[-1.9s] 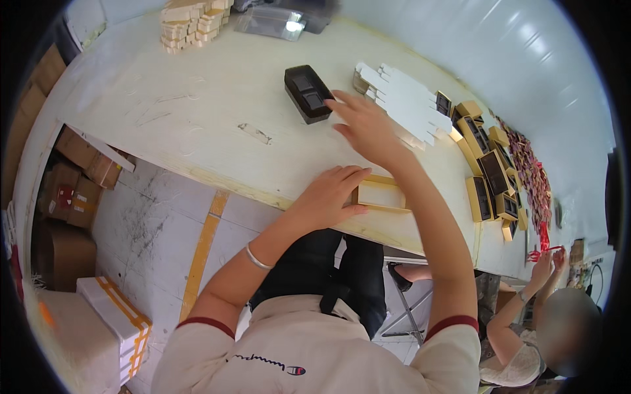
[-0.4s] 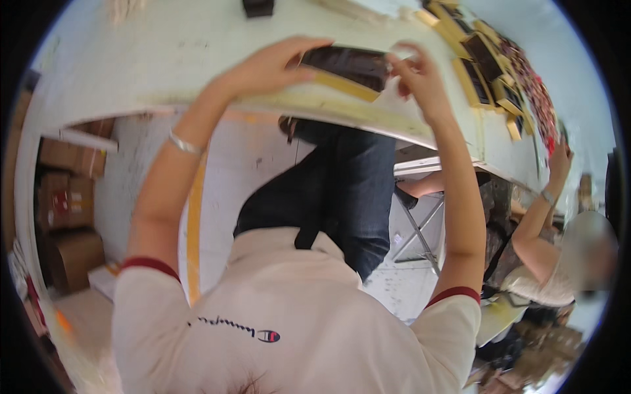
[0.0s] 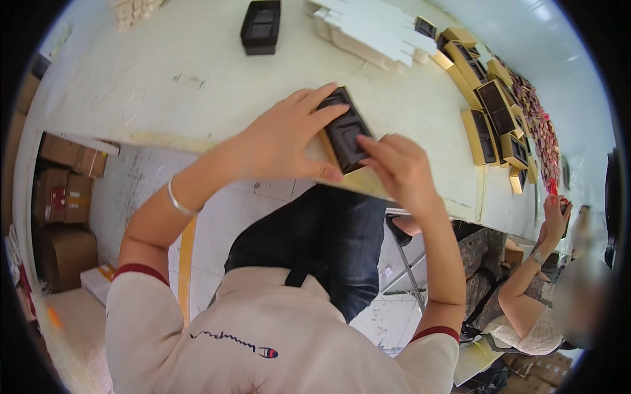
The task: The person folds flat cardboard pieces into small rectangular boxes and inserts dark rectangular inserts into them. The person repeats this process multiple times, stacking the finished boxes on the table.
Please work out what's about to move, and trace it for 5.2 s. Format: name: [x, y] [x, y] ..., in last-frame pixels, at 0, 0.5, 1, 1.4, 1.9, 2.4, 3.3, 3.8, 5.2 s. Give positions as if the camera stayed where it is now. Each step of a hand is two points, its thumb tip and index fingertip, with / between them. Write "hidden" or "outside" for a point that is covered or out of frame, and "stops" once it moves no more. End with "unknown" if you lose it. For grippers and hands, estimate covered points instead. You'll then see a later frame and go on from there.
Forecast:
gold cardboard box: [340, 134] [347, 126] [336, 131] [376, 119] [518, 61] [512, 61] hidden hidden hidden
dark plastic insert: [345, 129] [349, 122] [337, 127] [380, 115] [520, 59] [515, 60] hidden hidden hidden
gold cardboard box: [373, 24] [373, 24] [373, 24] [373, 24] [372, 22] [377, 23] [361, 143] [366, 136] [354, 157]
left hand: [329, 169]/[343, 108] [328, 162]/[336, 115] [297, 147]/[331, 103] [294, 138]/[314, 88] [346, 44]/[342, 39] [361, 39]/[354, 39] [334, 191]/[340, 172] [351, 150]/[345, 135] [332, 176]/[326, 164]
right hand: [366, 163]/[361, 138] [350, 170]/[355, 142] [328, 183]/[340, 134] [386, 162]/[392, 129] [473, 114]/[489, 83] [430, 152]/[441, 126] [370, 201]/[375, 184] [373, 173]/[367, 162] [366, 190]/[363, 178]

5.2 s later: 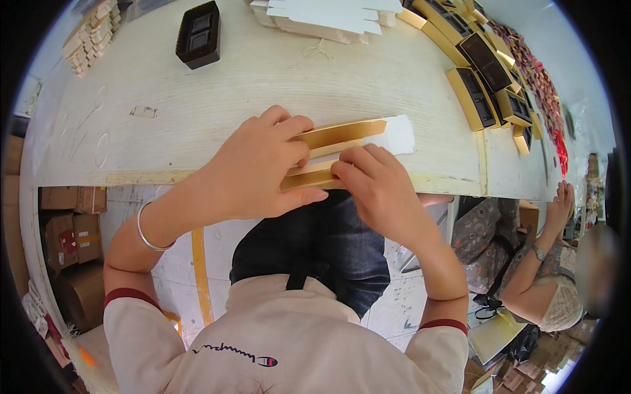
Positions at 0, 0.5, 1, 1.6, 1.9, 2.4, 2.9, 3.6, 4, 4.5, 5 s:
gold cardboard box: [323, 154] [323, 142] [333, 147] [330, 142] [335, 141] [324, 132] [324, 134] [316, 143] [311, 131] [316, 129] [319, 125]
left hand: [303, 179]/[294, 167] [314, 169]/[298, 161] [288, 208]/[307, 183] [320, 194]/[313, 186] [321, 199]/[320, 183] [311, 174]/[322, 140] [313, 187]/[304, 177] [286, 201]/[293, 174] [315, 192]/[310, 175] [318, 187]/[313, 167] [314, 174]/[308, 161]
right hand: [346, 185]/[340, 173] [336, 162]/[327, 150] [327, 211]/[334, 187] [340, 214]/[335, 182] [338, 197]/[337, 185] [328, 181]/[330, 159] [328, 191]/[328, 180] [360, 186]/[350, 159] [328, 179]/[333, 172] [336, 198]/[330, 177] [322, 182]/[323, 156]

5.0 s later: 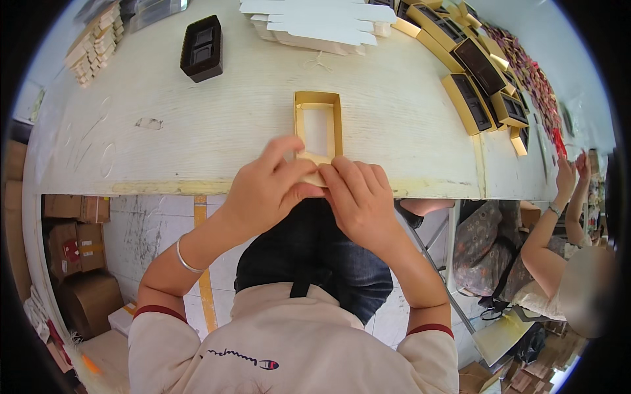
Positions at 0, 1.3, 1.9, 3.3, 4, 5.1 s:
gold cardboard box: [318, 135] [343, 132] [350, 127] [321, 126] [311, 145] outside
dark plastic insert: [202, 45] [205, 49] [201, 1] [319, 119] [312, 141] outside
stack of dark plastic inserts: [202, 50] [195, 55] [201, 76] stops
left hand: [316, 182]/[309, 169] [306, 155]/[314, 96] [304, 147]/[314, 86] [319, 167]/[338, 106] [296, 142]/[305, 100] [209, 196]/[193, 190]
right hand: [324, 190]/[323, 165] [217, 67]/[223, 65] [202, 7]/[209, 1] [348, 156]/[328, 133] [314, 187]/[325, 145] [340, 50]/[341, 37]

